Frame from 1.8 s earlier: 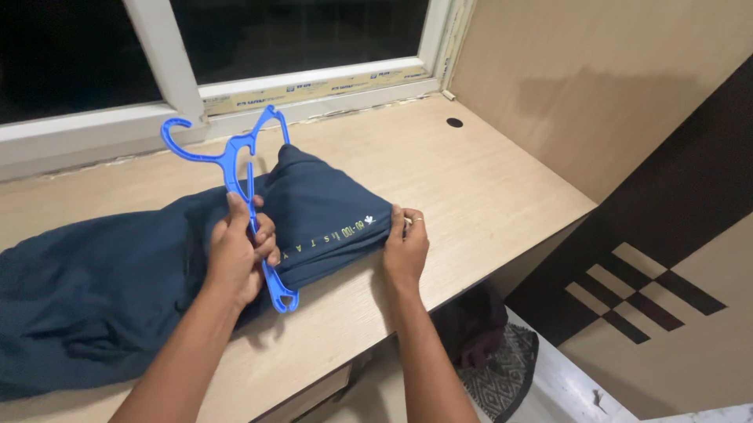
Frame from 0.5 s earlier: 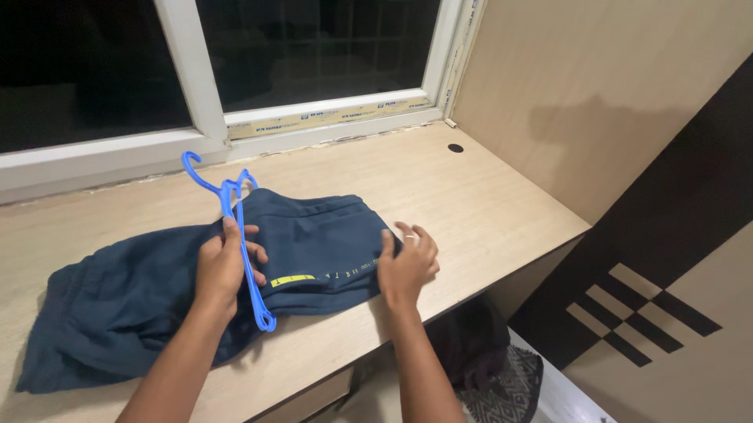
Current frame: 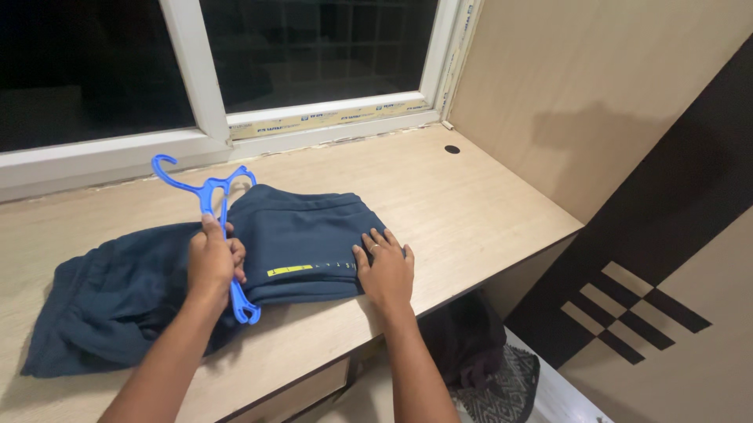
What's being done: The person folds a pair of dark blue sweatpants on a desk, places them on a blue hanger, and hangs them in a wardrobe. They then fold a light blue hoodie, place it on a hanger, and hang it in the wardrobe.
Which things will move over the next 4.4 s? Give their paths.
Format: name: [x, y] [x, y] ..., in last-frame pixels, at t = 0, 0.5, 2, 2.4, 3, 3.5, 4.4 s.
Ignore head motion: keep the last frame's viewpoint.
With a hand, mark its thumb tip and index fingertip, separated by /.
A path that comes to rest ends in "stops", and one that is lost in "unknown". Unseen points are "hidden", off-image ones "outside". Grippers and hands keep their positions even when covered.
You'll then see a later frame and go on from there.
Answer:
dark blue sweatpants: [206, 270] [220, 253] [303, 267] [445, 247] [658, 271] outside outside
blue plastic hanger: [226, 229] [212, 211] [373, 139] [545, 87] outside outside hidden
left hand: [205, 212]/[233, 230] [195, 190]/[225, 212] [340, 150]/[341, 145] [502, 87]/[478, 95] outside/[751, 154] outside outside
right hand: [356, 249]/[364, 237] [356, 250]/[364, 239] [300, 181]/[305, 178] [539, 181]/[671, 110] outside outside unknown

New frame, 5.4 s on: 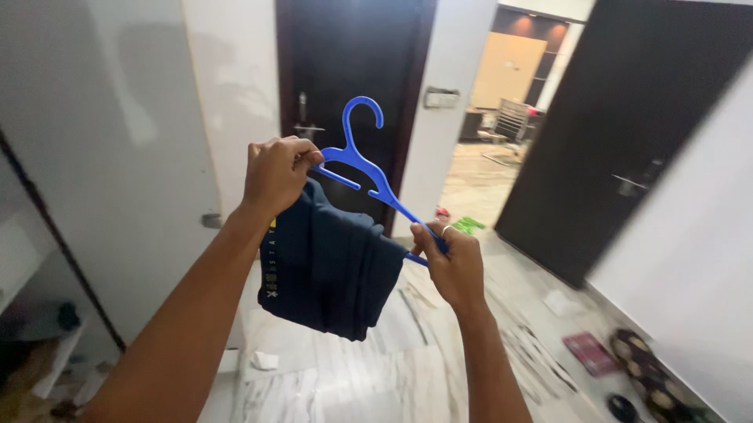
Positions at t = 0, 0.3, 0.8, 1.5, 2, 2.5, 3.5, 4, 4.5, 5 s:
dark blue sweatpants: [329, 264] [291, 184] [201, 141] [76, 89] outside outside outside outside outside outside
blue plastic hanger: [353, 179] [307, 99] [210, 50] outside outside outside outside outside outside outside
left hand: [319, 153]/[318, 157] [268, 89]/[264, 94] [159, 57]/[127, 44] [49, 46]/[28, 46] outside outside outside outside outside outside
right hand: [414, 222]/[414, 237] [357, 129]/[358, 143] [258, 81]/[260, 95] [121, 25]/[129, 42] outside/[15, 8] outside outside outside outside outside

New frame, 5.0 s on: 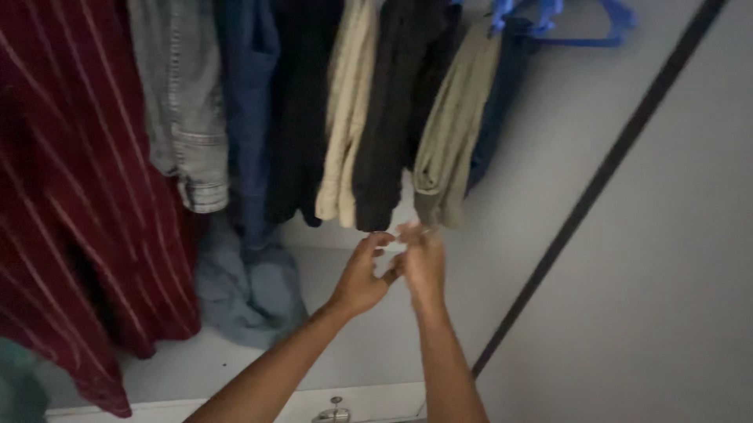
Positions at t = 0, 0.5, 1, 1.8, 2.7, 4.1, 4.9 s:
light blue hoodie: [247, 288] [258, 327] [258, 342] outside hidden hidden hidden
left hand: [398, 272]/[391, 240] [242, 344]/[228, 306] [242, 380]/[216, 341] outside unknown
right hand: [414, 222]/[399, 231] [246, 314]/[296, 288] [231, 368]/[278, 330] outside unknown

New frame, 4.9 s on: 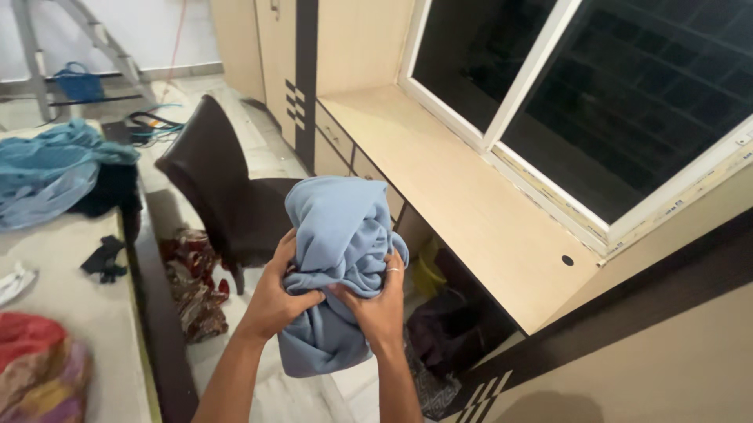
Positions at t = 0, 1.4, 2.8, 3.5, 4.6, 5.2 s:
light blue hoodie: [339, 270] [457, 148] [466, 147] [466, 147] hidden hidden
left hand: [321, 294]/[313, 234] [453, 145]/[450, 120] [498, 143]/[501, 141] [576, 246]/[587, 249] outside outside
right hand: [330, 286]/[380, 247] [456, 147]/[486, 150] [495, 166]/[503, 170] [551, 269]/[566, 276] outside outside

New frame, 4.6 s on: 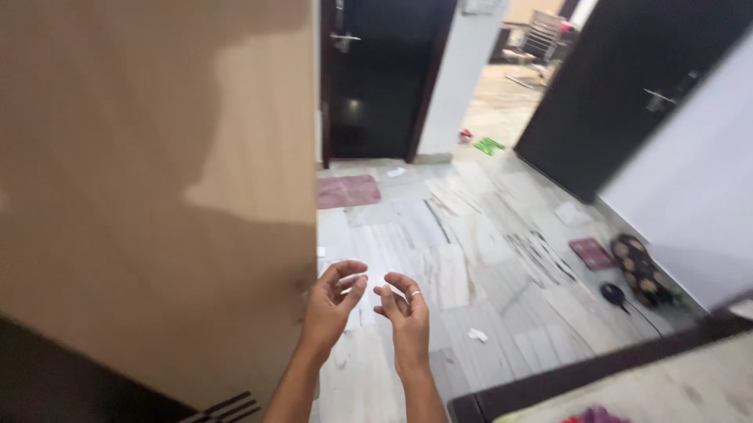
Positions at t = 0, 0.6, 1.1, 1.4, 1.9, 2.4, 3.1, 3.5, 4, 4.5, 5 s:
left hand: [363, 281]/[361, 269] [397, 237]/[395, 229] [413, 180]/[409, 174] [409, 159]/[406, 155] [359, 106]/[355, 102] [285, 80]/[280, 79] [215, 36]/[207, 33] [178, 14]/[162, 6] outside outside outside
right hand: [387, 287]/[390, 276] [419, 248]/[422, 242] [425, 187]/[427, 184] [418, 170]/[421, 166] [370, 117]/[372, 113] [292, 93]/[291, 89] [216, 55]/[207, 41] [173, 34]/[158, 10] outside outside outside

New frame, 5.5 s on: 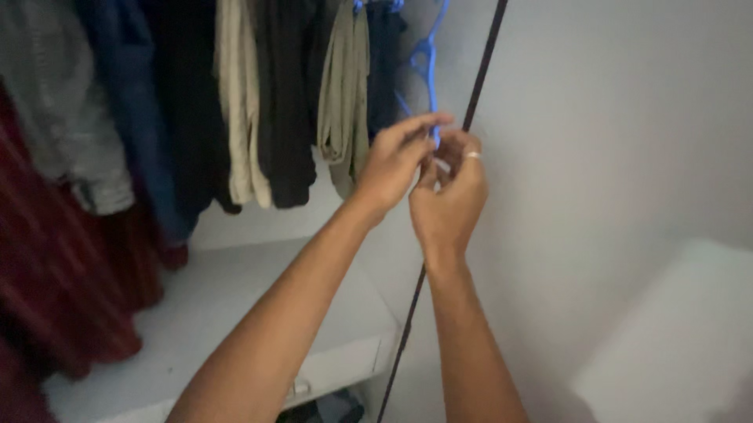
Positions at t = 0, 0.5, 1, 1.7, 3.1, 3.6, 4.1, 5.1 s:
blue plastic hanger: [426, 73] [392, 275] outside outside hidden hidden hidden hidden
left hand: [433, 143]/[451, 122] [368, 349]/[377, 322] outside outside unknown
right hand: [430, 157]/[443, 134] [351, 373]/[370, 332] outside outside unknown

